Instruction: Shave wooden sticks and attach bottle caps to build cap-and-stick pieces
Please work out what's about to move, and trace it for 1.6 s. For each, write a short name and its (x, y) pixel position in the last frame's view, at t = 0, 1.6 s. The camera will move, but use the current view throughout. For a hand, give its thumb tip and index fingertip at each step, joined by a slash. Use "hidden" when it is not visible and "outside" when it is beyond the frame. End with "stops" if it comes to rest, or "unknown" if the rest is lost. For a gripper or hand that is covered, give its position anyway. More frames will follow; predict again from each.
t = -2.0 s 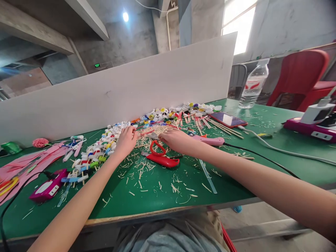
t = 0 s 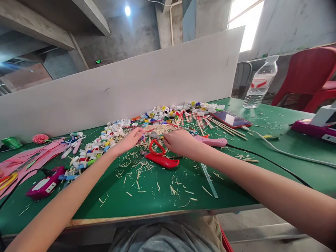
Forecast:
purple bottle cap: (143, 138) (157, 170)
left hand: (143, 131)/(145, 135) (159, 175)/(159, 165)
right hand: (166, 140)/(168, 144) (168, 146)/(170, 147)

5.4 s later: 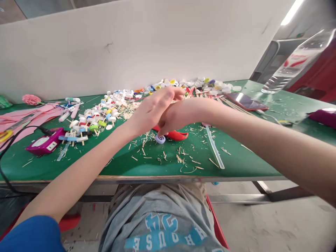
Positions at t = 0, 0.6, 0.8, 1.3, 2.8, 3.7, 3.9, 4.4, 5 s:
purple bottle cap: hidden (155, 129) (116, 112) (157, 111) (155, 118) (156, 124) (156, 126) (153, 115) (154, 117)
thin metal awl: hidden hidden (206, 89) (189, 131) stops
left hand: (175, 94)/(184, 100) (151, 124)/(152, 126) (125, 110)/(126, 114) (162, 118)/(158, 107) (160, 125)/(155, 114) (160, 129)/(158, 124) (160, 131)/(158, 127) (158, 120)/(153, 115) (154, 109)/(153, 116)

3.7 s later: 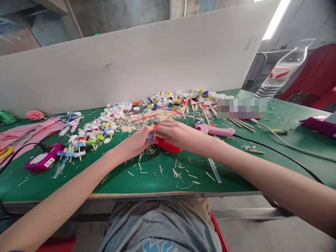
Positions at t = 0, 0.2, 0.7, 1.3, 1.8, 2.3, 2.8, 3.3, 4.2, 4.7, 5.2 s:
purple bottle cap: (151, 137) (151, 139) (147, 129) (148, 132) (150, 140) (152, 147) (149, 147) (150, 150) (147, 152) stops
short shaved wooden stick: hidden hidden (152, 129) hidden hidden (153, 140) hidden hidden hidden hidden hidden
left hand: (155, 142)/(153, 136) (155, 144)/(153, 140) (152, 133)/(148, 129) (147, 124)/(148, 130) (150, 122)/(149, 128) (154, 134)/(150, 145) (161, 151)/(147, 148) (160, 154)/(144, 155) (153, 155)/(146, 154) (153, 154)/(144, 152) (153, 153)/(146, 151)
right hand: (161, 134)/(160, 140) (159, 138)/(157, 140) (159, 131)/(156, 134) (159, 138)/(154, 140) (161, 140)/(152, 140) (158, 126)/(158, 135) (150, 134)/(149, 136) (151, 137)/(149, 137) (149, 140)/(148, 138) (148, 140)/(147, 138) (145, 138)/(146, 137)

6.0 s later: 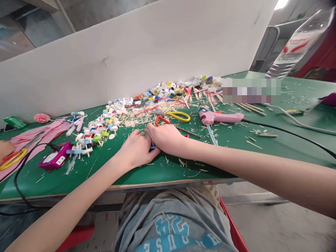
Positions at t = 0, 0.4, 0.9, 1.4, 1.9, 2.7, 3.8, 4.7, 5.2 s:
purple bottle cap: (153, 147) (152, 141) (155, 120) (158, 121) (161, 123) (165, 123) stops
pink hot glue gun: (217, 118) (217, 118) (217, 118) (214, 113) (212, 111) (208, 106) (202, 111) (200, 113) (201, 109)
left hand: (158, 146)/(150, 148) (157, 141)/(151, 140) (157, 123)/(157, 116) (160, 126)/(160, 120) (164, 126)/(161, 120) (169, 126)/(165, 122) stops
right hand: (149, 134)/(151, 131) (160, 116)/(158, 119) (222, 115)/(213, 103) (217, 118)/(214, 110) unknown

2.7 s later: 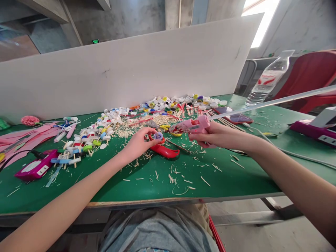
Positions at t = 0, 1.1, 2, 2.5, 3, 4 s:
purple bottle cap: (157, 137) (158, 137) (158, 138) (158, 137) (146, 131) (101, 139)
pink hot glue gun: (194, 126) (189, 129) (188, 130) (189, 127) (197, 126) (196, 134)
short shaved wooden stick: (156, 135) (157, 136) (157, 137) (157, 135) (145, 131) hidden
left hand: (160, 140)/(157, 135) (162, 140)/(159, 136) (161, 140)/(158, 136) (160, 139)/(157, 135) (147, 134)/(143, 131) (104, 142)/(96, 140)
right hand: (188, 136)/(203, 146) (183, 140)/(200, 146) (181, 140)/(200, 147) (183, 138)/(200, 145) (193, 131)/(200, 130) (198, 137)/(200, 126)

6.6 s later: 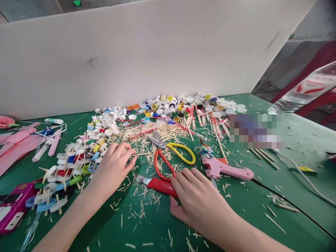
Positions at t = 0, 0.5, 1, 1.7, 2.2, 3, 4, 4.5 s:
red utility knife: (160, 185) (160, 185) (160, 185) (160, 185) (160, 185) (160, 185) (161, 189) (158, 174)
wooden stick: hidden hidden hidden hidden hidden (190, 135) (132, 148) (132, 151)
left hand: (135, 157)/(136, 155) (135, 157)/(138, 153) (137, 158)/(143, 153) (191, 132)/(197, 137) unknown
right hand: (175, 195)/(178, 193) (179, 186)/(177, 186) (176, 194)/(177, 196) (174, 193)/(183, 198) (177, 199)/(182, 200) (173, 202)/(181, 201) (181, 192)/(157, 182) (168, 181)/(149, 169)

